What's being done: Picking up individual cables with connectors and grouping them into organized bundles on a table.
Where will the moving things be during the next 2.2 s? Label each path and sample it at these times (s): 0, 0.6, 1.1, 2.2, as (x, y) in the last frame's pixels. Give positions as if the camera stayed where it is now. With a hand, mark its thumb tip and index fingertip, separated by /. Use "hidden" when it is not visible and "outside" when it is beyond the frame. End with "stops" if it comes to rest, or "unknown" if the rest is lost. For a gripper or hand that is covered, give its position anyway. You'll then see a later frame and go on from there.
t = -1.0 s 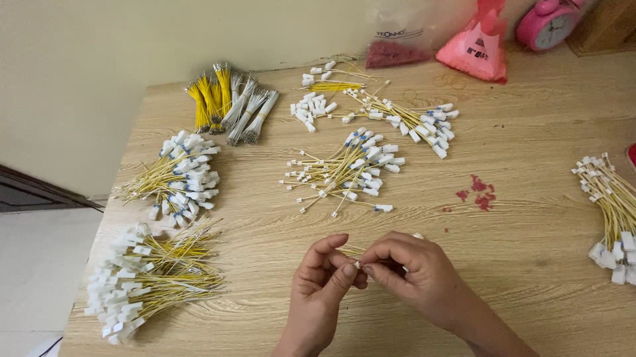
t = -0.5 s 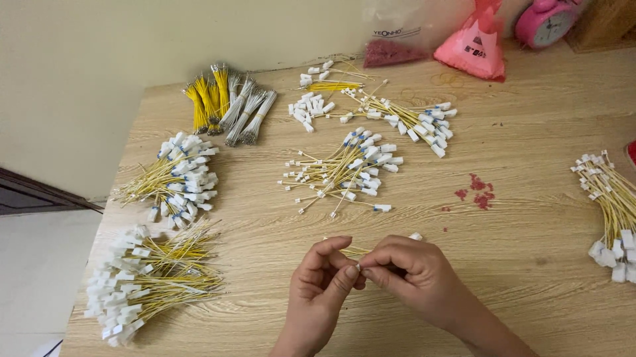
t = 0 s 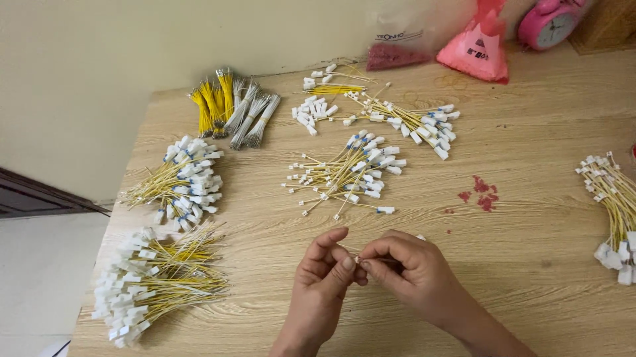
yellow cable with white connector: (359, 261) (359, 262) (360, 264) (376, 260)
left hand: (349, 260)/(347, 233) (355, 263)/(351, 235) (348, 269)/(345, 238) (328, 215)/(324, 211)
right hand: (368, 266)/(366, 259) (368, 268)/(364, 262) (357, 270)/(351, 263) (450, 235)/(455, 232)

